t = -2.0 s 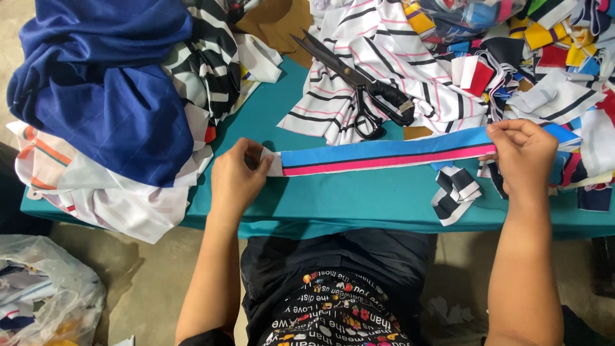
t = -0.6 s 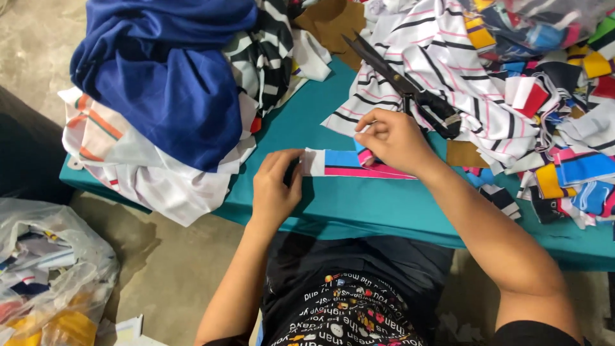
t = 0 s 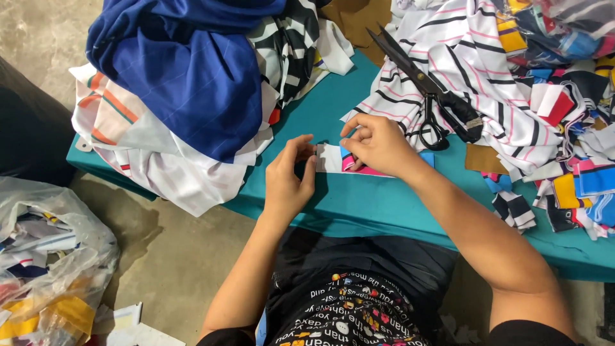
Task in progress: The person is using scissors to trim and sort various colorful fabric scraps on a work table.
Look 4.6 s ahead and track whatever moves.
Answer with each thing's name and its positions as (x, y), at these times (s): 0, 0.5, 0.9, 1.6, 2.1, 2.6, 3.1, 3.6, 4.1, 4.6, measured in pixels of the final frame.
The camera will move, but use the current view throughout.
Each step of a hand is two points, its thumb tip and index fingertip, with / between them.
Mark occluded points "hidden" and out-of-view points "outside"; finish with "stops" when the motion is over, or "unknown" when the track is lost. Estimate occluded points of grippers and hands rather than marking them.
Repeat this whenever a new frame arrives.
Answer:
blue and pink striped fabric strip: (350, 161) (347, 164) (379, 162) (393, 168) (449, 185) (454, 188) (453, 176) (457, 175) (448, 173) (444, 173)
left hand: (311, 157)/(311, 137) (326, 160)/(329, 149) (328, 163)/(330, 157) (343, 172)/(351, 163) (401, 200)/(404, 191) (430, 213)/(441, 199) (468, 239)/(482, 215) (450, 221)/(451, 210) (399, 183)/(400, 178) (394, 178)/(395, 166)
right hand: (349, 145)/(340, 137) (339, 143)/(332, 136) (433, 149)/(442, 149) (435, 165)/(438, 160) (494, 158)/(493, 153) (491, 156)/(489, 151) (493, 155)/(491, 151) stops

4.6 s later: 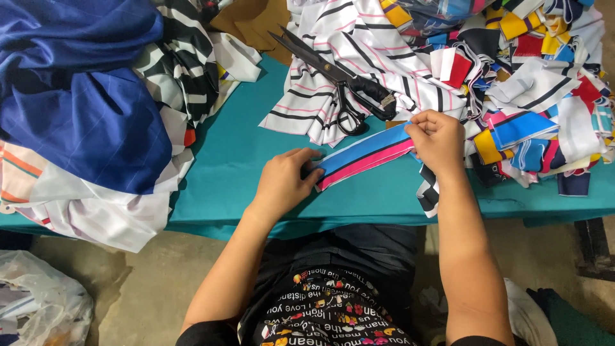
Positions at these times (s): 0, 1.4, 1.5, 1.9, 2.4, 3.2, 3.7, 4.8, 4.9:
blue and pink striped fabric strip: (365, 156) (370, 158) (368, 156) (362, 148) (367, 155) (326, 175) (342, 168) stops
left hand: (318, 172)/(317, 160) (333, 180)/(332, 175) (332, 172)/(329, 167) (323, 152)/(322, 145) (326, 172)/(324, 157) (318, 160)/(325, 165) (328, 173)/(333, 167) stops
right hand: (411, 129)/(408, 127) (411, 130)/(408, 127) (411, 130)/(408, 127) (411, 130)/(409, 128) (417, 127)/(413, 124) (330, 164)/(330, 161) (350, 169)/(329, 146) (355, 159)/(343, 165) (355, 158)/(343, 164)

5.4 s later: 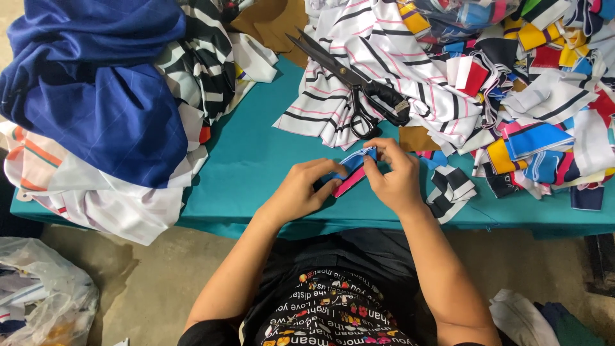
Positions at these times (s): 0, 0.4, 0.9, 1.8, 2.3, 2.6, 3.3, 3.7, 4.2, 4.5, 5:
blue and pink striped fabric strip: (353, 169) (352, 163) (357, 173) (355, 170) (355, 170) (355, 172) (351, 174) (350, 169) (359, 131) (353, 131) (359, 150)
left hand: (338, 182)/(346, 173) (336, 177)/(341, 176) (345, 195)/(350, 192) (347, 198)/(351, 197) (346, 187)/(351, 187) (344, 186)/(351, 184) (340, 182)/(346, 180) (342, 173)/(348, 166) (355, 127)/(360, 122) (348, 123)/(353, 120) (362, 149)/(366, 146)
right hand: (370, 155)/(365, 148) (378, 151)/(367, 156) (368, 163)/(360, 159) (359, 161)/(361, 143) (359, 162)/(359, 147) (359, 162)/(358, 147) (354, 170)/(352, 149) (346, 175)/(351, 157) (369, 149)/(382, 130) (367, 148)/(383, 126) (366, 146)/(375, 131)

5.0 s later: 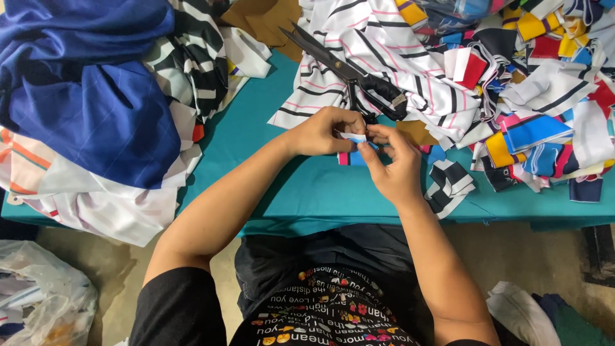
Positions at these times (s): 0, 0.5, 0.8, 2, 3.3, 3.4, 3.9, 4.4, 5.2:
blue and pink striped fabric strip: (355, 147) (353, 120) (359, 136) (370, 119) (354, 125) (353, 126) (352, 121) stops
left hand: (358, 146)/(362, 142) (353, 115)/(357, 108) (369, 137)/(371, 131) (348, 115)/(360, 100) (356, 110)/(350, 128) (356, 109)/(348, 127) (353, 113)/(352, 124) (354, 114)/(359, 102) (355, 114)/(359, 101)
right hand: (362, 142)/(371, 127) (371, 138)/(376, 135) (368, 145)/(377, 127) (392, 120)/(391, 118) (363, 109)/(358, 104) (367, 110)/(358, 106) (371, 111)/(363, 97) (363, 112)/(366, 103) (361, 112)/(363, 106)

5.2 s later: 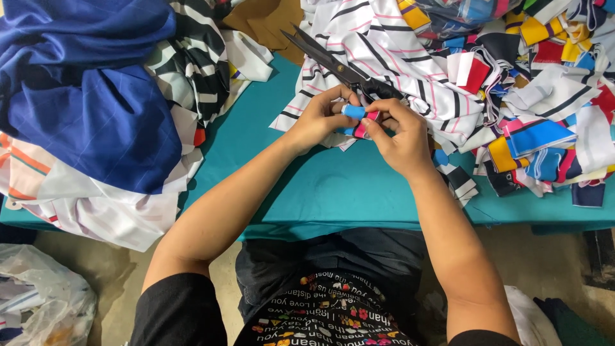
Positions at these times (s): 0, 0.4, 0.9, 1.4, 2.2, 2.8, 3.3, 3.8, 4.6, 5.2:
blue and pink striped fabric strip: (357, 121) (359, 117) (363, 112) (362, 114) (388, 88) (534, 28) hidden hidden hidden hidden
black and white fabric strip: (460, 184) (460, 184) (460, 184) (460, 184) (460, 184) (460, 184) (460, 184) (450, 180) (495, 135) (481, 112)
left hand: (358, 118)/(362, 105) (361, 121)/(363, 103) (353, 106)/(353, 99) (365, 110)/(367, 99) (387, 82)/(391, 78) (379, 96)/(385, 87) (378, 101)/(384, 91) (392, 103)/(390, 98) (465, 116)/(484, 96) (462, 103)/(469, 101)
right hand: (365, 117)/(367, 111) (367, 116)/(367, 112) (371, 113)/(368, 107) (363, 120)/(369, 109) (385, 95)/(388, 89) (515, 55)/(600, 62) (476, 91)/(502, 89) (440, 189)/(451, 179) (505, 147)/(502, 138) (480, 109)/(493, 89)

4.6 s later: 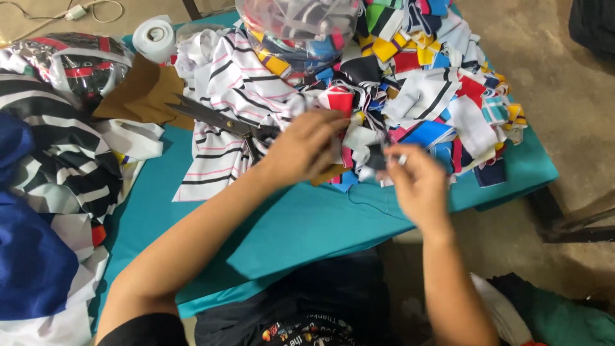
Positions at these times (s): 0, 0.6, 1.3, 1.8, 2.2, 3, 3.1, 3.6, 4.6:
black and white fabric strip: (370, 154) (349, 137) (349, 148) (346, 151) (344, 149) (249, 160) (198, 187) (195, 182) (201, 183)
left hand: (335, 145)/(346, 123) (334, 132)/(339, 128) (346, 144)/(343, 131) (350, 156)/(344, 153) (339, 143)/(334, 140) (107, 146)/(134, 144) (100, 141)/(117, 133) (196, 146)/(197, 157) (195, 152)/(189, 172)
right hand: (387, 160)/(381, 153) (355, 131)/(357, 111) (384, 126)/(380, 127) (356, 128)/(356, 122) (369, 121)/(369, 128) (372, 122)/(376, 121) (373, 117)/(375, 117) (225, 163)/(216, 130) (218, 138)/(228, 125)

